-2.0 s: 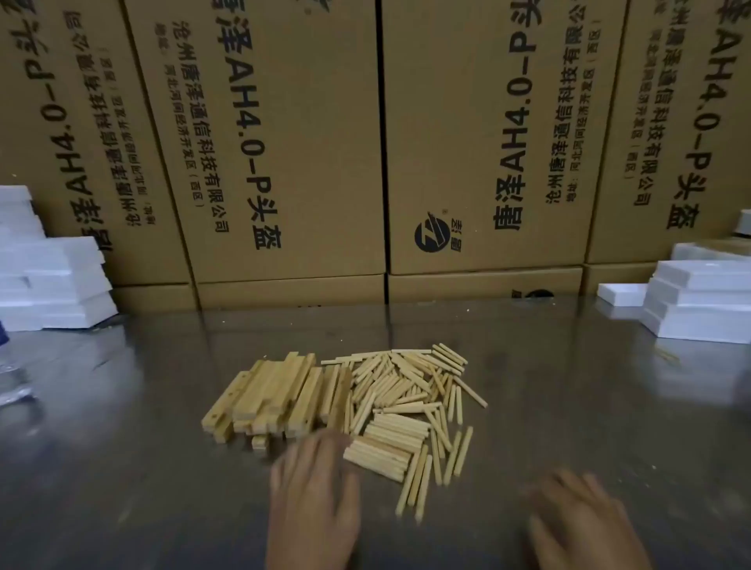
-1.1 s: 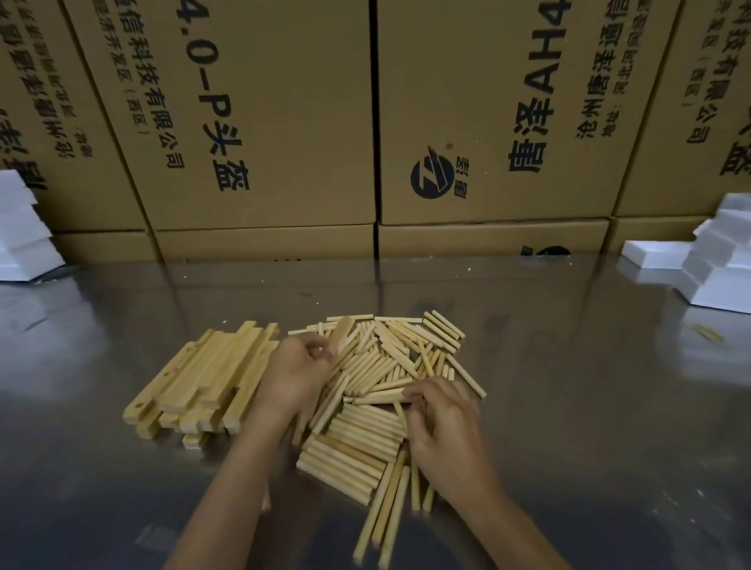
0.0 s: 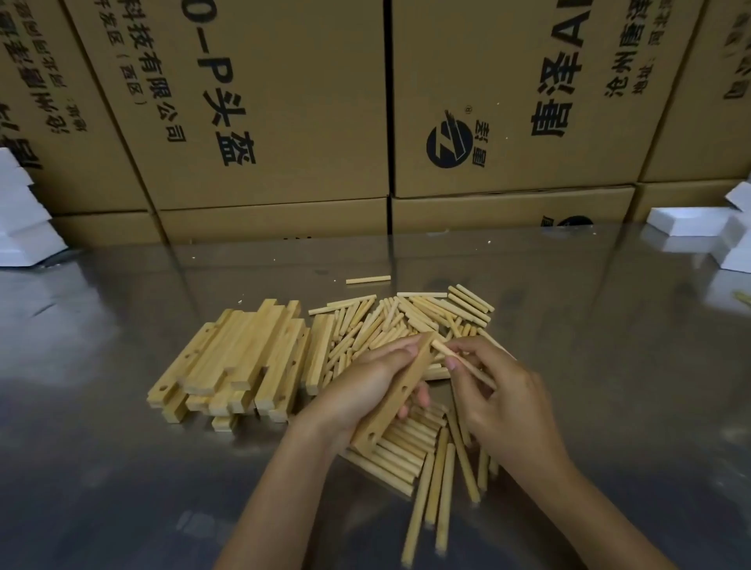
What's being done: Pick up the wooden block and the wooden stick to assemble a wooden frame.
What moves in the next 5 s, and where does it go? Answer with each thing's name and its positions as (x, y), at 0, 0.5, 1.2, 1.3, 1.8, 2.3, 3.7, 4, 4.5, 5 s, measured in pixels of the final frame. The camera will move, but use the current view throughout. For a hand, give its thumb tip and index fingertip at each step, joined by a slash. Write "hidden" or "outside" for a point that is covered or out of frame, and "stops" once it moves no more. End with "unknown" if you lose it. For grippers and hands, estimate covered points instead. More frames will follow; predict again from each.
wooden block with three holes: (395, 396) (411, 397) (415, 401) (413, 401) (370, 372) (372, 372) (376, 363) (356, 360) (371, 361) (384, 364)
round wooden stick: (465, 365) (480, 378) (463, 372) (461, 371) (426, 335) (418, 316) (423, 309) (393, 299) (406, 300) (428, 311)
round wooden stick: hidden hidden hidden hidden (460, 410) (455, 397) (426, 351) (392, 333) (409, 337) (429, 353)
round wooden stick: hidden hidden hidden hidden hidden hidden (463, 466) (463, 467) (428, 387) (415, 412)
left hand: (413, 343)/(435, 333) (433, 354)/(450, 336) (440, 361)/(458, 341) (441, 362)/(456, 338) (384, 330)/(399, 340) (376, 328)/(399, 343) (393, 321)/(409, 328) (364, 317)/(385, 323) (376, 319)/(397, 323) (393, 322)/(409, 327)
right hand: (449, 362)/(441, 353) (464, 374)/(452, 360) (468, 370)/(447, 378) (465, 369)/(447, 374) (463, 397)/(473, 407) (446, 398)/(457, 404) (449, 364)/(461, 346) (434, 445)/(462, 449) (428, 397)/(433, 395) (426, 408)/(403, 398)

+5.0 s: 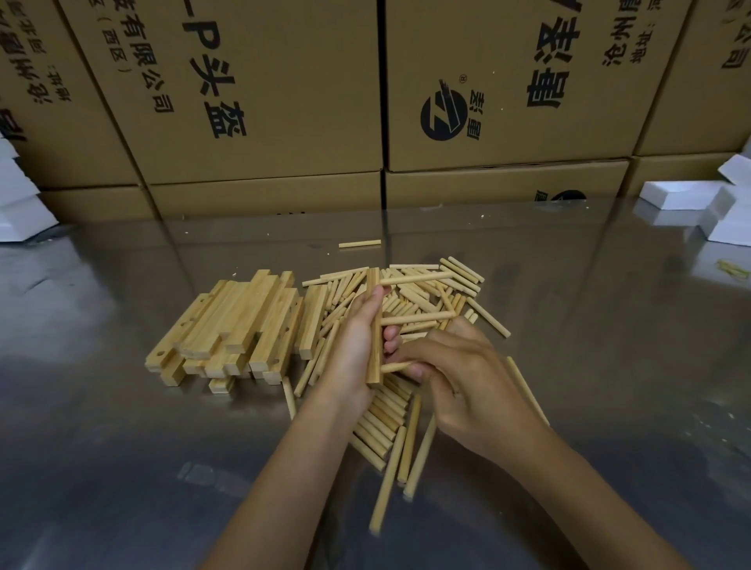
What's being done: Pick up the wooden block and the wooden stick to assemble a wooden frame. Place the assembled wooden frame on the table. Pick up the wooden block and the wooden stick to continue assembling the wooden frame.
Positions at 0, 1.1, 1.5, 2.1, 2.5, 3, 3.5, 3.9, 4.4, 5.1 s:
wooden block with three holes: (374, 328) (362, 317) (372, 322) (374, 321) (371, 318) (426, 299) (537, 307) (540, 313) stops
wooden block with three holes: hidden hidden hidden hidden hidden (319, 318) (319, 318) (319, 318) (320, 304) (464, 337)
round wooden stick: (417, 277) (398, 261) (403, 257) (406, 258) (390, 254) (421, 240) (529, 257) stops
round wooden stick: (418, 317) (400, 300) (408, 293) (414, 299) (404, 291) (447, 267) (545, 279) stops
round wooden stick: (401, 367) (433, 332) (427, 339) (430, 348) (430, 332) (481, 292) (564, 298) stops
left hand: (383, 288)/(399, 294) (366, 279)/(389, 283) (371, 280)/(397, 283) (372, 280)/(395, 282) (362, 279)/(385, 278) (413, 294)/(416, 282) (396, 306)/(414, 296) (306, 304)/(295, 285) (316, 307)/(295, 320) (435, 319)/(461, 351)
right hand: (413, 366)/(391, 357) (421, 348)/(421, 352) (421, 340)/(422, 333) (419, 342)/(418, 339) (380, 358)/(395, 340) (447, 328)/(460, 338) (542, 326)/(557, 342) (501, 333)/(507, 362) (466, 336)/(482, 370) (451, 314)/(443, 307)

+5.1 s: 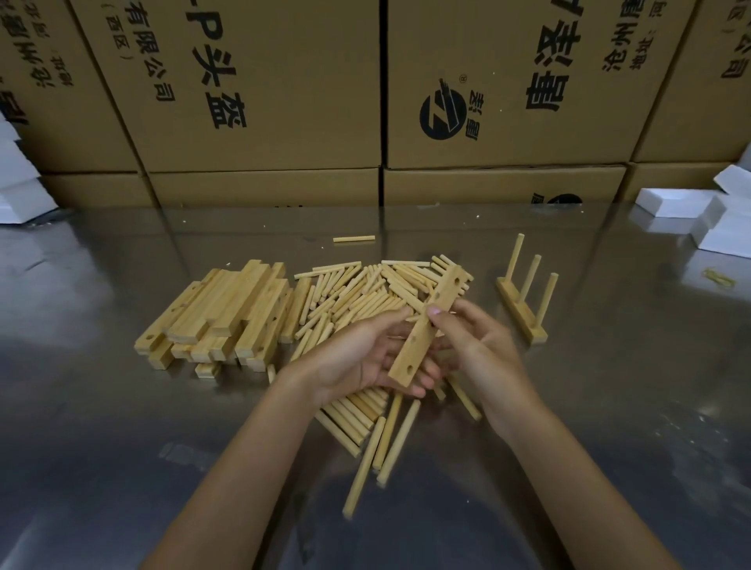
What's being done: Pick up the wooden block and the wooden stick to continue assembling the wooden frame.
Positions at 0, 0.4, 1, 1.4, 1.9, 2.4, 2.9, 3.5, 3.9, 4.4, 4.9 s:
wooden block with three holes: (427, 326) (361, 330) (365, 355) (375, 358) (384, 356) (353, 342) (369, 353) (375, 359) (389, 363) (366, 345) (349, 337)
round wooden stick: (465, 397) (465, 397) (430, 310) (440, 327) (431, 322) (389, 277) (409, 284) (424, 295) (434, 287) (377, 257) (357, 255)
round wooden stick: (470, 394) (470, 394) (470, 394) (470, 394) (470, 394) (469, 397) (397, 347) (412, 345) (421, 330) (367, 295) (349, 288)
round wooden stick: (438, 390) (438, 390) (438, 390) (438, 390) (438, 390) (438, 390) (438, 390) (438, 390) (438, 390) (438, 390) (411, 334)
left hand: (416, 313)/(441, 345) (371, 294)/(386, 292) (395, 298)/(417, 291) (403, 305)/(423, 290) (414, 306)/(432, 285) (364, 301)/(388, 315) (385, 305)/(409, 327) (389, 306)/(414, 326) (398, 305)/(428, 320) (374, 307)/(397, 312) (348, 302)/(372, 305)
right hand: (431, 308)/(425, 301) (459, 328)/(458, 335) (435, 319)/(433, 320) (431, 328)/(424, 321) (435, 318)/(423, 326) (437, 351)/(458, 359) (402, 343)/(392, 328) (406, 345)/(397, 332) (401, 324)/(407, 337) (415, 331)/(427, 343) (414, 330)/(410, 322)

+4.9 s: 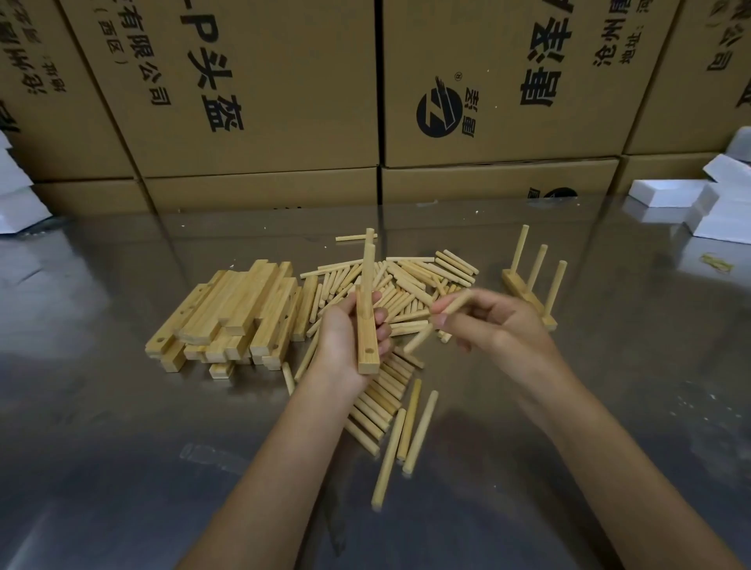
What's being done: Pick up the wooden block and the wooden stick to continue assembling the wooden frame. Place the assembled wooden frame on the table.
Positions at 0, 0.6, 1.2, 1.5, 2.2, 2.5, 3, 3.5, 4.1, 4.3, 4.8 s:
wooden block with three holes: (367, 329) (396, 344) (385, 341) (386, 341) (383, 316) (487, 271) (530, 302) stops
wooden block with three holes: hidden hidden hidden hidden (275, 317) (275, 317) (275, 317) (284, 298) (321, 287) (346, 298) (359, 310)
round wooden stick: (370, 249) (406, 267) (396, 264) (395, 267) (357, 250) (482, 215) (509, 251) stops
round wooden stick: (367, 280) (412, 294) (405, 296) (407, 296) (386, 286) (502, 242) (523, 268) stops
round wooden stick: (437, 321) (413, 334) (412, 332) (416, 332) (417, 318) (525, 272) (545, 288) stops
round wooden stick: (420, 434) (420, 434) (420, 434) (420, 434) (420, 434) (420, 434) (420, 434) (420, 434) (420, 434) (420, 434) (442, 475)
left hand: (360, 297)/(385, 299) (387, 301)/(429, 313) (369, 298)/(404, 303) (364, 301)/(399, 302) (346, 289)/(364, 287) (400, 299)/(413, 288) (411, 302)/(428, 301) (308, 307)/(291, 284) (335, 293)/(335, 266) (343, 287)/(345, 271) (360, 299)/(365, 290)
right hand: (432, 320)/(429, 312) (400, 321)/(399, 329) (403, 323)/(403, 332) (409, 321)/(406, 327) (390, 356)/(402, 354) (484, 303)/(495, 328) (516, 317)/(537, 331) (462, 324)/(481, 363) (404, 363)/(434, 385) (401, 398)/(448, 398) (446, 483)/(433, 458)

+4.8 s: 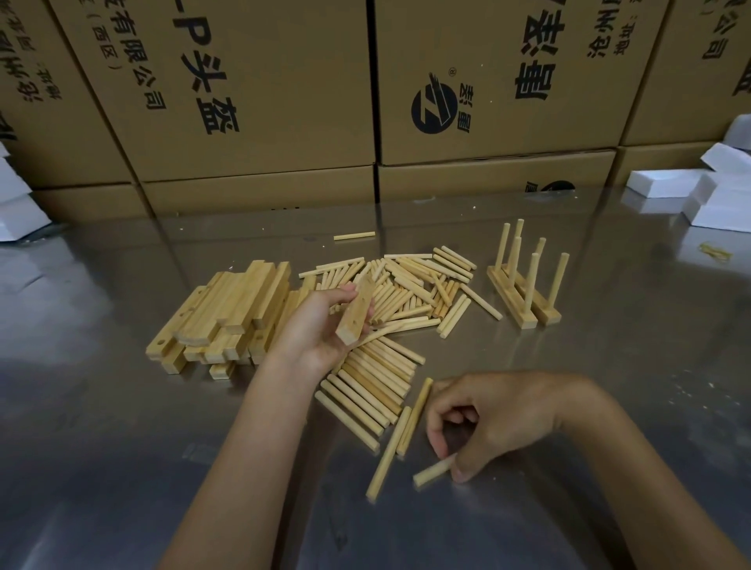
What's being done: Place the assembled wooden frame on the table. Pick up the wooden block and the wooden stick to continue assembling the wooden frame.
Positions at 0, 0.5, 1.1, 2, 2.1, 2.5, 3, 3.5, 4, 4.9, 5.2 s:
wooden block with three holes: (357, 308) (383, 327) (394, 324) (388, 319) (376, 313) (386, 353) (408, 362) (413, 368) (420, 374) (418, 375) (422, 355)
round wooden stick: (441, 469) (456, 296) (463, 294) (440, 301) (461, 278) (491, 291) (481, 301) (483, 303) (484, 312) (484, 313) (486, 304)
left hand: (358, 297)/(363, 288) (398, 297)/(412, 302) (407, 294)/(418, 283) (395, 293)/(403, 271) (378, 286)/(388, 265) (417, 291)/(434, 314) (425, 297)/(450, 309) (424, 294)/(450, 309) (427, 292)/(451, 308) (426, 293)/(453, 310) (435, 289)/(449, 275)
right hand: (446, 476)/(432, 452) (461, 300)/(462, 291) (468, 301)/(471, 297) (455, 309)/(448, 319) (466, 296)/(453, 311) (455, 295)/(459, 293) (445, 302)/(455, 308) (445, 301)/(454, 309) (452, 301)/(452, 307) (450, 303)/(450, 312) (454, 294)/(451, 300)

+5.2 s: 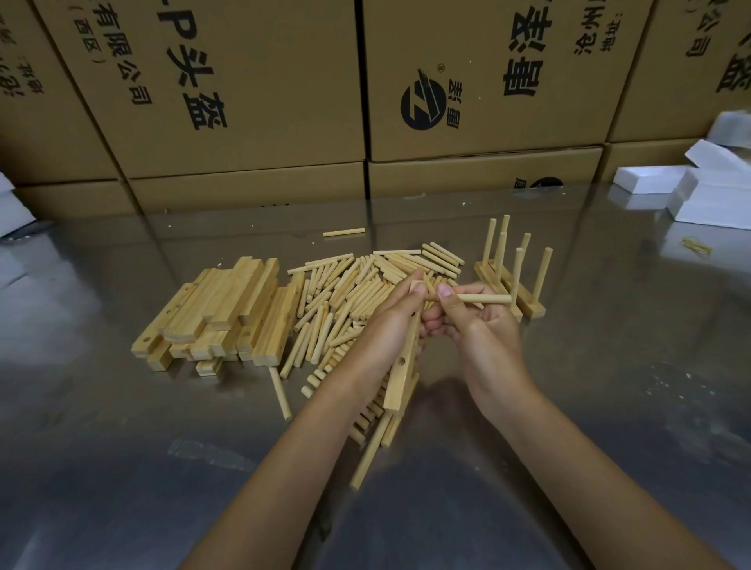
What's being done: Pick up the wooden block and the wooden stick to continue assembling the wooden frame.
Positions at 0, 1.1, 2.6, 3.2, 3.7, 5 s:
wooden block with three holes: (406, 349) (395, 341) (395, 334) (391, 332) (399, 333) (378, 333)
round wooden stick: (469, 299) (436, 261) (432, 263) (426, 262) (439, 269) (443, 293)
round wooden stick: (393, 425) (437, 307) (439, 304) (437, 309) (447, 310) (398, 331)
left hand: (420, 284)/(434, 270) (401, 294)/(432, 302) (387, 289)/(408, 288) (380, 285)/(399, 276) (390, 282)/(395, 261) (392, 284)/(397, 270)
right hand: (439, 289)/(436, 295) (422, 312)/(420, 313) (414, 306)/(420, 316) (412, 306)/(416, 317) (420, 303)/(426, 317) (410, 334)/(389, 338)

